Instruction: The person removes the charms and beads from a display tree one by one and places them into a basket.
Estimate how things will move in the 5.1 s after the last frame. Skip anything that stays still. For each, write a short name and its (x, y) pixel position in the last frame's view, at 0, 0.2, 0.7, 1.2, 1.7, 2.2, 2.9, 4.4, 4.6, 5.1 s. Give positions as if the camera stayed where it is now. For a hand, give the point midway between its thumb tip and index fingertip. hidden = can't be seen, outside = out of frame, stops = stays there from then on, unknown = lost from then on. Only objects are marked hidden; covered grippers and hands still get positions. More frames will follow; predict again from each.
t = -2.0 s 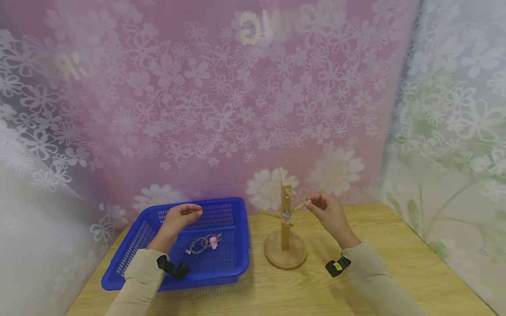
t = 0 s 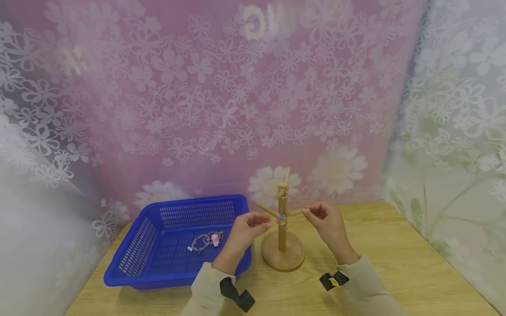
blue-grey figure keychain charm: (282, 218) (282, 218) (283, 218) (285, 218) (286, 217) (287, 217) (283, 213) (270, 203) (268, 201) (260, 198)
left hand: (276, 220) (280, 222) (287, 223) (289, 222) (289, 222) (290, 222) (284, 219) (272, 210) (270, 208) (263, 204)

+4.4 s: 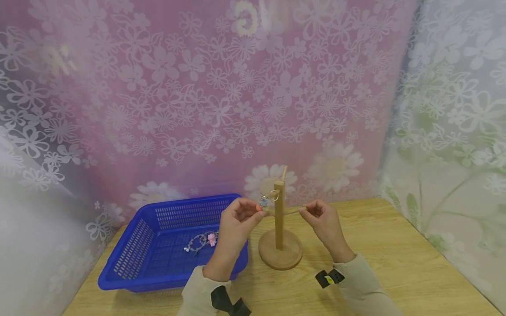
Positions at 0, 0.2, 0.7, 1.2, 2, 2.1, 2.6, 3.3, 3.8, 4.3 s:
blue-grey figure keychain charm: (264, 203) (262, 201) (254, 198) (240, 193) (217, 194) (213, 194) (202, 201) (193, 208) (193, 214) (198, 220)
left hand: (268, 209) (265, 207) (259, 203) (245, 199) (221, 198) (218, 198) (205, 204) (197, 209) (197, 216) (201, 218)

